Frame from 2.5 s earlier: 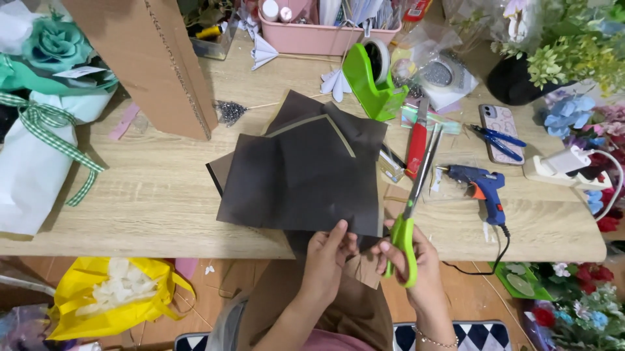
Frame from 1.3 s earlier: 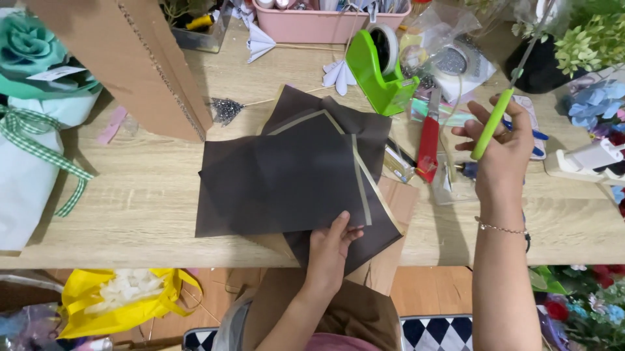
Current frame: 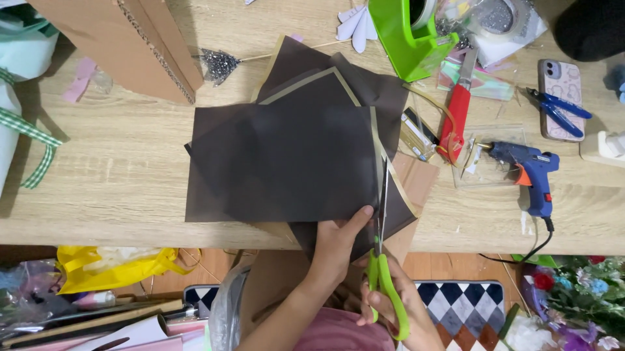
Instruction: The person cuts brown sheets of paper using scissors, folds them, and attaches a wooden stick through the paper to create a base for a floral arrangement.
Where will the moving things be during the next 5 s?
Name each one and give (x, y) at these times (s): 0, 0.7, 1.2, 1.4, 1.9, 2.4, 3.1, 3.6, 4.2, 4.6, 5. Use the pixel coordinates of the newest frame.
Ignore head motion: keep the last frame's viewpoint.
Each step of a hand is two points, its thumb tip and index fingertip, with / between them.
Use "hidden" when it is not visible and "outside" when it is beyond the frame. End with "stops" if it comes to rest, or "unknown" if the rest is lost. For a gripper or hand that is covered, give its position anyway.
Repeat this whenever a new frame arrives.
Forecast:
green-handled scissors: (379, 246) (379, 248) (380, 247) (387, 245) (396, 222) (396, 219) (406, 204) (428, 181) (494, 171) (436, 143) (427, 110)
dark brown paper sheet: (281, 164) (278, 162) (277, 173) (288, 169) (297, 164) (298, 167) (304, 164) (317, 161) (295, 183) (212, 174) (137, 191)
short gold paper strip: (375, 146) (376, 142) (371, 135) (386, 134) (399, 143) (397, 145) (412, 152) (422, 152) (435, 152) (451, 140) (466, 124)
left hand: (369, 209)/(362, 193) (366, 207)/(363, 196) (361, 204)/(357, 234) (366, 208)/(360, 228) (373, 214)/(375, 217) (374, 213)/(372, 216) (378, 220)/(378, 210) (385, 227)/(386, 209) (287, 233)/(291, 219) (167, 229)/(180, 214) (93, 242)/(113, 216)
right hand: (365, 290)/(358, 262) (365, 292)/(362, 267) (367, 290)/(362, 267) (375, 286)/(365, 263) (380, 262)/(374, 241) (382, 255)/(373, 239) (392, 241)/(397, 247) (412, 212)/(405, 205) (496, 201)/(459, 185) (406, 187)/(416, 160) (436, 153)/(437, 128)

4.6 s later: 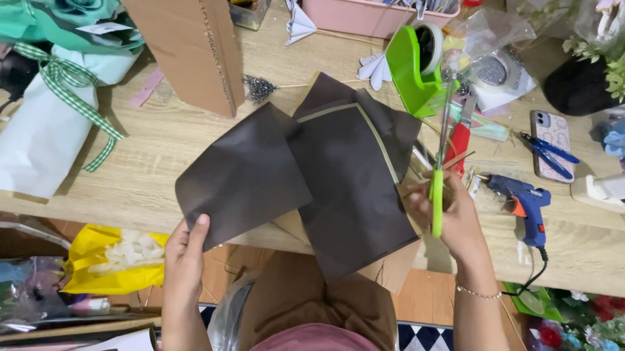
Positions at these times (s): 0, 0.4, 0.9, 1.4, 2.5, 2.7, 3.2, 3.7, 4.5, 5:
green-handled scissors: (439, 164) (432, 139) (468, 118) (413, 154) (459, 198) (486, 198) (468, 187) (479, 199) (492, 203) (463, 197)
dark brown paper sheet: (244, 175) (188, 177) (224, 167) (326, 206) (392, 190) (387, 219) (391, 203) (380, 197) (389, 209) (385, 211)
short gold paper strip: (452, 162) (465, 153) hidden hidden hidden hidden hidden hidden hidden hidden
left hand: (202, 217)/(211, 208) (150, 212)/(163, 198) (206, 204)/(216, 196) (292, 275)/(298, 271) (367, 250)/(352, 262) (374, 240)/(364, 252) (355, 204)/(365, 198) (362, 212)/(356, 186) (365, 218)/(372, 199) (371, 213)/(377, 202)
right hand: (412, 200)/(422, 178) (439, 176)/(441, 155) (472, 162)/(477, 140) (380, 192)/(390, 169) (410, 256)/(417, 194) (417, 246)/(432, 195) (405, 217)/(425, 177) (409, 213)/(434, 189) (421, 214)/(441, 195) (404, 215)/(429, 194)

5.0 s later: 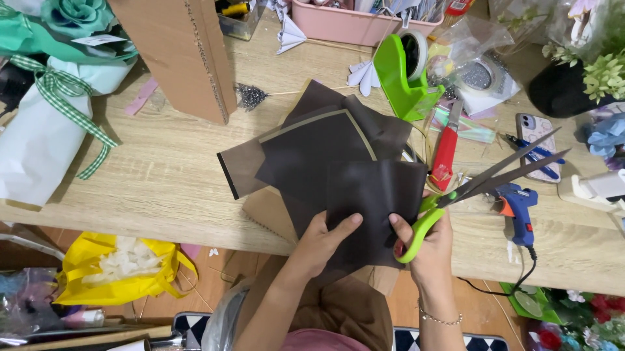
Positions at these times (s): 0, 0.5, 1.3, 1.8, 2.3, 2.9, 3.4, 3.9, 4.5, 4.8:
green-handled scissors: (449, 198) (447, 203) (363, 260) (367, 242) (388, 252) (495, 330) outside outside stops
dark brown paper sheet: (374, 213) (336, 185) (321, 171) (319, 170) (341, 175) (460, 248) (538, 302) (532, 326) (532, 332) (524, 328)
left hand: (359, 215)/(366, 205) (307, 180)/(309, 168) (291, 168)/(295, 154) (292, 170)/(304, 165) (319, 170)/(319, 157) (444, 236)/(438, 226) (519, 281)/(512, 269) (518, 307)/(512, 301) (520, 315)/(513, 311) (517, 311)/(511, 301)
right hand: (393, 217)/(417, 196) (406, 245)/(405, 205) (388, 313)/(333, 285) (404, 289)/(345, 280) (414, 299)/(372, 289) outside/(456, 345) outside outside outside outside

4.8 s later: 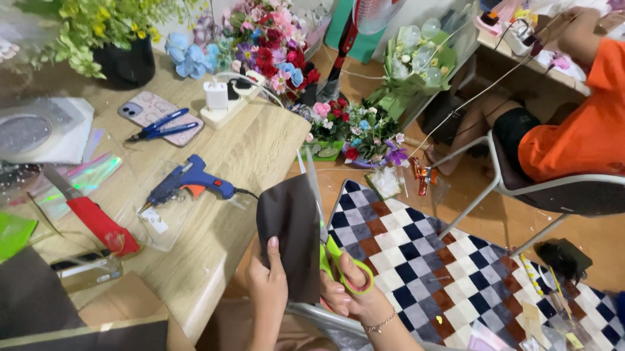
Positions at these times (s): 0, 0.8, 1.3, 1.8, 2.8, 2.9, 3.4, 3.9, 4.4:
green-handled scissors: (323, 230) (296, 198) (301, 173) (250, 214) outside outside outside outside outside
dark brown paper sheet: (290, 237) (262, 225) (260, 235) (227, 268) outside outside outside outside outside
left hand: (272, 240)/(272, 230) (250, 229)/(248, 227) (242, 235)/(240, 239) (209, 290)/(207, 285) outside outside outside outside outside
right hand: (344, 253)/(339, 292) (311, 228)/(305, 252) (308, 209)/(289, 218) (255, 249)/(250, 238) (141, 319)/(125, 310) (99, 338)/(97, 328) outside/(29, 331) (46, 337)/(49, 312) outside

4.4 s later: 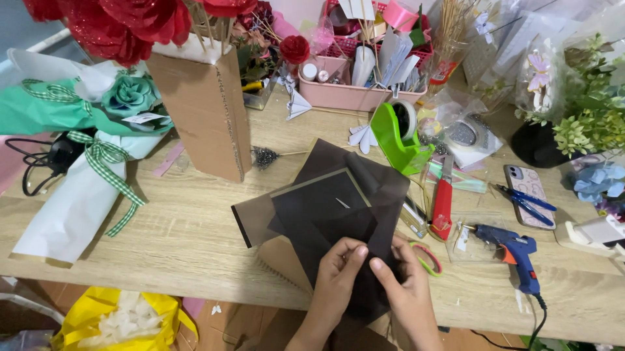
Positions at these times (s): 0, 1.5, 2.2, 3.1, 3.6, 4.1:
dark brown paper sheet: (356, 255) (396, 257) (373, 245) (372, 274) (370, 292) (368, 288)
dark brown paper sheet: (344, 234) (306, 223) stops
left hand: (364, 248)/(368, 259) (364, 273)/(369, 269) (343, 258)/(351, 244) (364, 279)/(331, 295) (366, 284)/(372, 280) (373, 275)/(373, 271)
right hand: (374, 258)/(376, 235) (407, 277)/(401, 270) (403, 274)/(404, 249) (394, 284)/(391, 267) (393, 287)/(390, 285) (391, 281)/(392, 273)

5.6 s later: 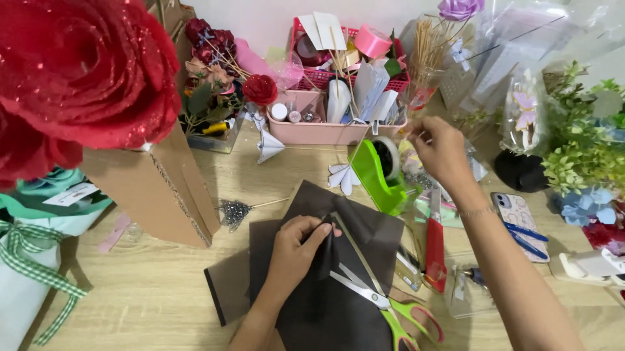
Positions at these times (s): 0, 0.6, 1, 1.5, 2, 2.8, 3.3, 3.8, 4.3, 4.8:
dark brown paper sheet: (320, 249) (310, 244) (312, 261) (331, 278) (333, 282) (331, 283) (334, 283) (327, 269) stops
thin wooden stick: hidden hidden (427, 128) (391, 239) (389, 243) (389, 234) (390, 236) (369, 209) stops
left hand: (328, 225)/(339, 233) (316, 220)/(328, 227) (321, 229)/(331, 237) (352, 253)/(355, 247) (357, 259)/(358, 253) (352, 256)/(356, 261) (355, 260)/(360, 267) (337, 241)/(339, 239) stops
right hand: (413, 138)/(412, 137) (407, 113)/(400, 112) (446, 132)/(447, 136) (432, 224)/(434, 222) (428, 230)/(432, 230) (404, 237)/(412, 211) (360, 258)/(363, 258) (365, 227)/(368, 220) (400, 187)/(408, 167) (414, 184)/(417, 169)

